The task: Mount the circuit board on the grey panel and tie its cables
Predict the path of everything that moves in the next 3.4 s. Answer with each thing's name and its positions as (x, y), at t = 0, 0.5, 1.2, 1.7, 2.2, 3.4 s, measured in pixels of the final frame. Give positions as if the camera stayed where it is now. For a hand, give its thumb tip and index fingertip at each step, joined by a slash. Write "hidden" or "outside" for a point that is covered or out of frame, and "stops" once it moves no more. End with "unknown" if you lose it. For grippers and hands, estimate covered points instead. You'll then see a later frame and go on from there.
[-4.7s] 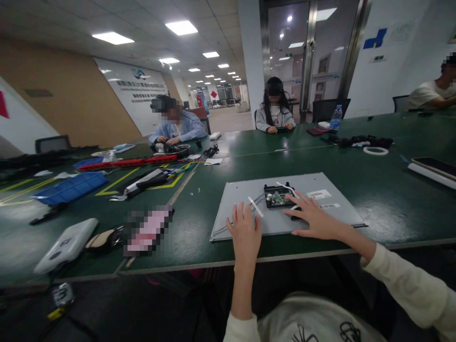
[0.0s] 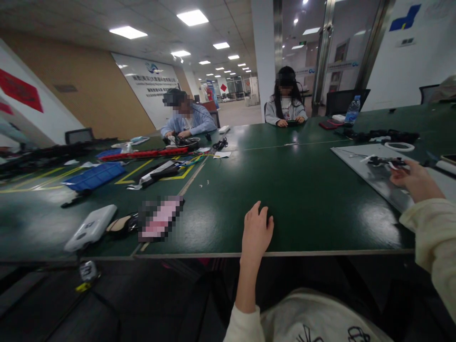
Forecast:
circuit board in black frame with cables: hidden (390, 145) (291, 192) (288, 193) stops
white twist tie: (366, 159) (366, 159) (366, 159) (366, 159) (366, 159) (341, 144)
white twist tie: hidden (377, 152) (306, 201) (302, 203) stops
left hand: (270, 217)/(269, 208) (271, 218)/(269, 208) (269, 213)/(270, 203) (269, 213)/(270, 202) (270, 213)/(270, 203) (274, 211)/(276, 201)

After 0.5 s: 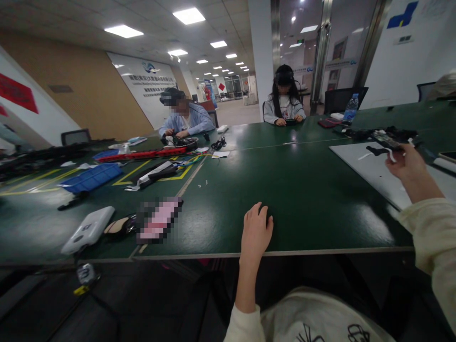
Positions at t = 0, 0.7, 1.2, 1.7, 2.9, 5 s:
circuit board in black frame with cables: (388, 143) (290, 192) stops
white twist tie: (363, 156) (363, 156) (363, 156) (363, 156) (339, 143) (280, 187)
white twist tie: (375, 150) (305, 200) stops
left hand: (270, 217)/(268, 207) (268, 213)/(269, 202) (268, 213)/(269, 201) (269, 213)/(269, 202) (273, 210)/(274, 201) (290, 192)/(286, 185)
right hand: (397, 149)/(403, 152) (298, 187)/(299, 187) (308, 183)/(303, 185) (331, 170)/(326, 167) (345, 141)/(340, 140) (404, 186)/(409, 185)

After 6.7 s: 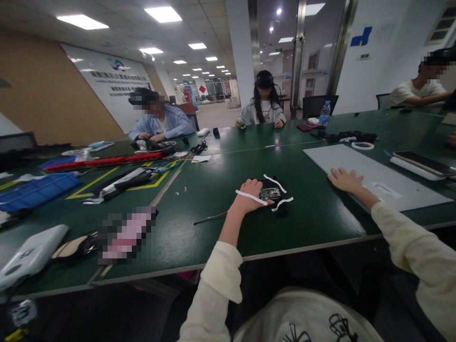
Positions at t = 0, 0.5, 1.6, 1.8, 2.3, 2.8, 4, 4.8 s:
grey panel: (370, 176) (357, 179) (355, 178) (355, 178) (357, 179) (341, 185) (319, 202) (279, 200)
circuit board in black frame with cables: (270, 194) (270, 189) (271, 191) (271, 192) (272, 192) (270, 187) (266, 184) (278, 185)
white twist tie: (252, 197) (250, 194) (253, 197) (253, 196) (254, 197) (250, 194) (246, 192) (259, 190)
white twist tie: (282, 202) (282, 202) (279, 199) (289, 167) (327, 165) (314, 181) (362, 171) (308, 158)
left hand: (272, 202)/(262, 191) (273, 197)/(263, 187) (274, 201)/(265, 189) (275, 200)/(265, 190) (275, 201)/(265, 190) (272, 195)/(262, 186) (268, 193)/(258, 183) (281, 194)/(270, 185)
right hand: (329, 174)/(332, 171) (316, 185)/(317, 176) (281, 193)/(293, 200) (301, 172)/(301, 179) (319, 185)/(328, 175) (310, 194)/(312, 181) (354, 200)/(356, 183) (313, 182)/(311, 166)

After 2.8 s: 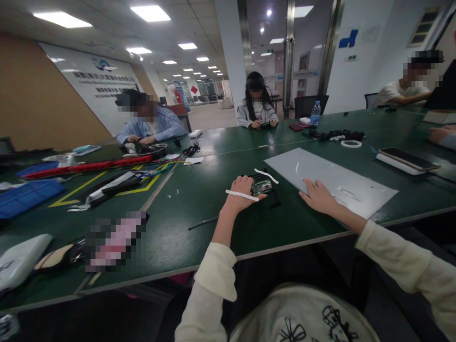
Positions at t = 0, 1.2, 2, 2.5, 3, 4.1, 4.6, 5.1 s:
grey panel: (330, 183) (310, 201) (271, 200) stops
white twist tie: (242, 195) (238, 194) (251, 191) (252, 192) (253, 195) stops
white twist tie: (305, 180) (349, 169) (298, 158) (299, 157) (301, 157) stops
left hand: (264, 196)/(254, 186) (260, 193)/(250, 184) (273, 194)/(262, 185) stops
right hand: (301, 193)/(303, 180) (343, 197)/(344, 180) (304, 181)/(302, 166) stops

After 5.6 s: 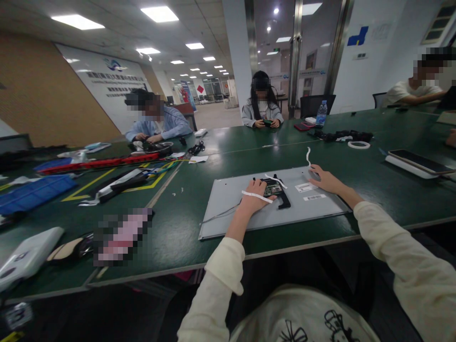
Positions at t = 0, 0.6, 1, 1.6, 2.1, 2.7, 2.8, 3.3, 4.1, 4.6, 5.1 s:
white twist tie: (257, 196) (255, 192) (261, 194) (265, 198) (268, 201) (268, 201) (268, 200) (265, 199) (264, 200) (257, 198) (270, 179)
white twist tie: (309, 156) (283, 186) (285, 192) (285, 194) (286, 196) (285, 197) (285, 197) (285, 198) hidden hidden (284, 199)
left hand: (275, 197)/(267, 188) (271, 180)/(270, 176) (280, 190)/(282, 191) (279, 195)/(278, 201) (279, 197)/(276, 200) (278, 198)/(275, 201) (279, 199)/(275, 202) (278, 201)/(272, 203) (276, 202)/(272, 204) (274, 203)/(274, 203) (272, 201)/(272, 202)
right hand: (310, 180)/(310, 167) (294, 185)/(297, 190) (290, 188)/(297, 194) (289, 190)/(297, 196) (290, 191)/(296, 196) (288, 193)/(295, 198) (289, 194)/(295, 198) (293, 195)/(298, 197) (284, 208)/(275, 199) (277, 212)/(266, 206) (278, 191)/(271, 191)

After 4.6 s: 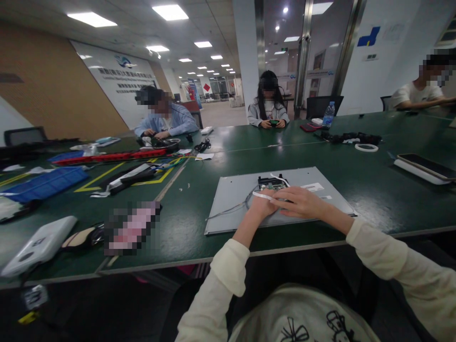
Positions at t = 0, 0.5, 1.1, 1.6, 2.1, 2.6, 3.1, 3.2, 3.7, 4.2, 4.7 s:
grey panel: (278, 199) (278, 199) (278, 199) (278, 199) (278, 199) (278, 199) (278, 199) (278, 199) (278, 199) (281, 197) (316, 184)
circuit board in black frame with cables: (273, 185) (273, 185) (273, 185) (273, 185) (273, 185) (273, 185) (273, 185) (273, 185) (273, 185) (276, 185) (306, 172)
white twist tie: (263, 196) (277, 177) (251, 192) (248, 194) (246, 193) (245, 194) (249, 197) (249, 197) (249, 200) (252, 196) (252, 196)
left hand: (279, 201)/(279, 201) (277, 200)/(277, 201) (251, 205)/(244, 194) (242, 205)/(245, 200) (245, 203)/(248, 202) (246, 202)/(250, 193) (246, 198)/(247, 196) (247, 199)/(247, 195) (257, 203)/(246, 188) (243, 188)/(235, 177) (242, 190)/(235, 179)
right hand: (283, 210)/(272, 204) (284, 189)/(277, 189) (261, 184)/(259, 184) (257, 194)/(256, 194) (256, 199)/(254, 198) (255, 203)/(254, 203) (254, 220)/(251, 210) (255, 224)/(250, 210) (274, 230)/(260, 214) (275, 222)/(266, 201) (285, 187)/(292, 175)

